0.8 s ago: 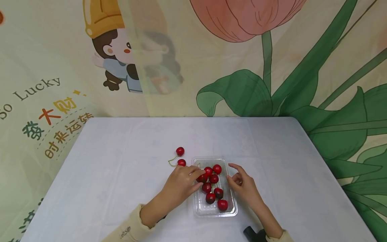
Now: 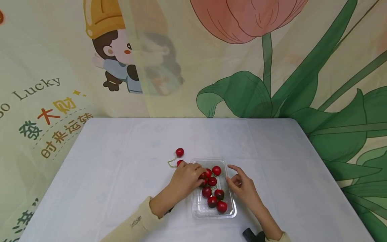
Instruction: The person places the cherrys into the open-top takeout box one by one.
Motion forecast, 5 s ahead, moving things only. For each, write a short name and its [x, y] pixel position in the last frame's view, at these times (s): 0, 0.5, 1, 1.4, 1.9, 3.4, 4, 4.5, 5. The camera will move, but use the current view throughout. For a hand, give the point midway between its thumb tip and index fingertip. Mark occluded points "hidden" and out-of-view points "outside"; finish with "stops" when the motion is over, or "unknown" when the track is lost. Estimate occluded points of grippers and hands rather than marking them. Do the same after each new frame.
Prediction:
pair of red cherries with green stems: [180, 158] [180, 158] [180, 158] [180, 158] [180, 158] [178, 161] [178, 158] [193, 165] [204, 180]
left hand: [203, 178] [204, 177] [204, 177] [193, 166] [174, 161] [168, 162] [168, 160] [184, 168] [195, 182]

